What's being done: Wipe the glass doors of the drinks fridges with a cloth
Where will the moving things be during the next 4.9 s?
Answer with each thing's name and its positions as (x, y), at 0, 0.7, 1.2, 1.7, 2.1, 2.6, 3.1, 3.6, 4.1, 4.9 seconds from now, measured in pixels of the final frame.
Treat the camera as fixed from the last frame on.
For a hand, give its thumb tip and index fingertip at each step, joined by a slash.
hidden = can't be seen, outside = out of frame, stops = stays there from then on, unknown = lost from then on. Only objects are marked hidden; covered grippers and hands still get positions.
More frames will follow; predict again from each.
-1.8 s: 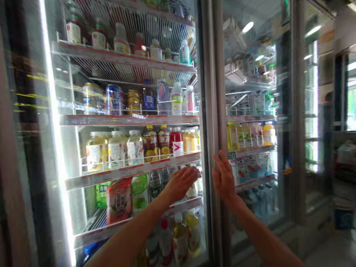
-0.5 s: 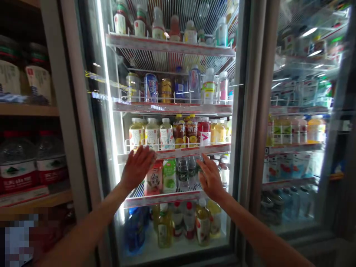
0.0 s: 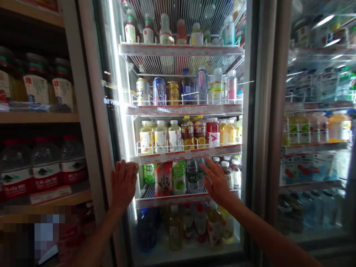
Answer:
small beige wiping cloth: (131, 168) (170, 197) (189, 193) (201, 169) (190, 167) (198, 181) (207, 189) (213, 197) (230, 197) (186, 217)
left hand: (136, 177)/(135, 167) (166, 205)/(177, 199) (186, 201)/(197, 197) (200, 181)/(204, 169) (183, 191)/(176, 175) (184, 190)/(179, 177) (186, 198)/(182, 186) (188, 202)/(183, 191) (186, 205)/(181, 192) (165, 224)/(161, 207)
right hand: (206, 177)/(199, 165) (206, 178)/(200, 167) (217, 180)/(211, 169) (210, 185)/(204, 173) (188, 178)/(182, 169) (198, 189)/(192, 181) (208, 200)/(200, 193) (216, 206)/(208, 197) (229, 203)/(225, 193) (187, 228)/(177, 224)

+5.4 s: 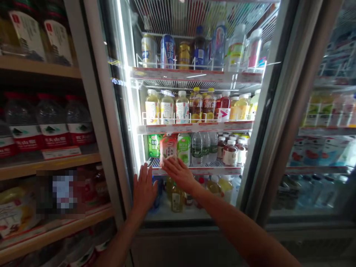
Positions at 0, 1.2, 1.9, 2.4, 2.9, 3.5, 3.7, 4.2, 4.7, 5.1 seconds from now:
small beige wiping cloth: (169, 162) (137, 158) (196, 122) (209, 137) (239, 132) (214, 144) (250, 141) (250, 148) (248, 159) (251, 142)
left hand: (155, 181)/(152, 167) (125, 171)/(120, 156) (170, 144)/(169, 130) (186, 150)/(182, 133) (191, 149)/(182, 132) unknown
right hand: (171, 176)/(161, 170) (136, 166)/(127, 163) (192, 135)/(185, 123) (208, 145)/(201, 135) (235, 138)/(238, 124) (213, 152)/(208, 141) (242, 147)/(246, 134) (242, 154)/(248, 142) (240, 166)/(247, 157) (244, 149)/(253, 138)

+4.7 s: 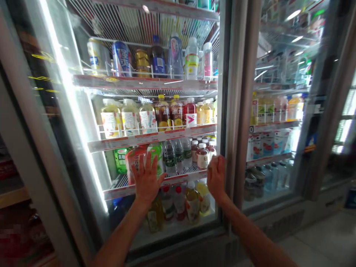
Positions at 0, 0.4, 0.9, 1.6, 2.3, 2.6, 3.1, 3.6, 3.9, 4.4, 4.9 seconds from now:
small beige wiping cloth: (215, 162) (214, 145) (205, 132) (203, 131) (157, 149) (162, 126) (156, 142) (153, 139) (159, 136) (127, 126) (79, 125)
right hand: (209, 170)/(213, 161) (210, 153)/(214, 142) (201, 141)/(205, 127) (197, 139)/(198, 126) (163, 155)/(148, 146) (163, 141)/(155, 127) (158, 154)/(146, 145) (155, 148)/(143, 135) (162, 151)/(159, 130) (177, 144)/(172, 129) (178, 142)/(173, 130)

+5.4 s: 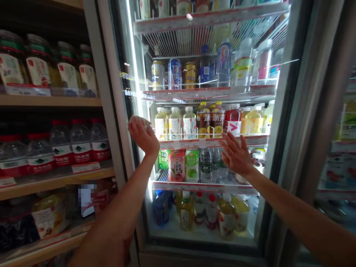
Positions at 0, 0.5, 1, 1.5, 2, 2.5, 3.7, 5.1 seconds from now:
small beige wiping cloth: (140, 123) (166, 121) (162, 96) (146, 74) (152, 76) (151, 63) (267, 75) (272, 25)
left hand: (149, 127)/(140, 117) (178, 134)/(175, 120) (173, 104)/(168, 89) (157, 77)/(149, 67) (165, 81)/(158, 68) (170, 68)/(163, 56) (207, 97)/(197, 71) (168, 84)/(156, 67)
right hand: (222, 151)/(219, 140) (222, 151)/(215, 140) (257, 129)/(267, 112) (255, 131)/(264, 114) (254, 132)/(265, 115) (255, 130)/(265, 112) (265, 85)/(260, 75) (259, 42)/(266, 13)

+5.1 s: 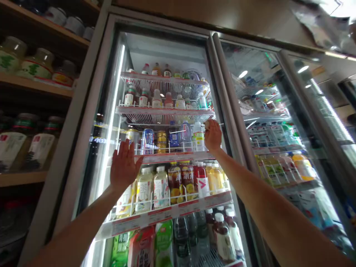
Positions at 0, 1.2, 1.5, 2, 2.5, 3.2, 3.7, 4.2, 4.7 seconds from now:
small beige wiping cloth: (209, 125) (209, 166) (199, 146) (196, 148) (224, 157) (189, 190) (184, 186) (139, 169) (96, 165)
left hand: (142, 157)/(133, 143) (153, 178)/(143, 163) (153, 179)/(143, 164) (152, 180)/(143, 166) (152, 181)/(144, 166) (152, 182)/(145, 166) (181, 195)/(183, 178) (147, 171)/(152, 161) (108, 162)/(100, 154)
right hand: (205, 131)/(205, 119) (210, 179)/(204, 166) (201, 159)/(195, 147) (198, 163)/(192, 150) (226, 170)/(223, 157) (195, 199)/(183, 193) (184, 208)/(181, 190) (206, 192)/(206, 178) (207, 193)/(205, 178)

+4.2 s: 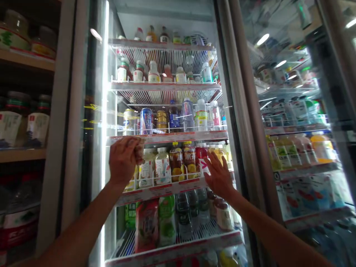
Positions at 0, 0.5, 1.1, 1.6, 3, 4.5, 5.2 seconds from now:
small beige wiping cloth: (133, 147) (90, 143) (90, 147) hidden (143, 137) (190, 152) (211, 129)
left hand: (142, 150)/(148, 140) (102, 140)/(94, 132) (88, 143)/(83, 140) unknown
right hand: (206, 171)/(205, 157) (207, 172)/(204, 158) (206, 171)/(204, 157) (207, 171)/(204, 155) (208, 170)/(204, 156) (207, 171)/(206, 156) (259, 181)/(261, 164)

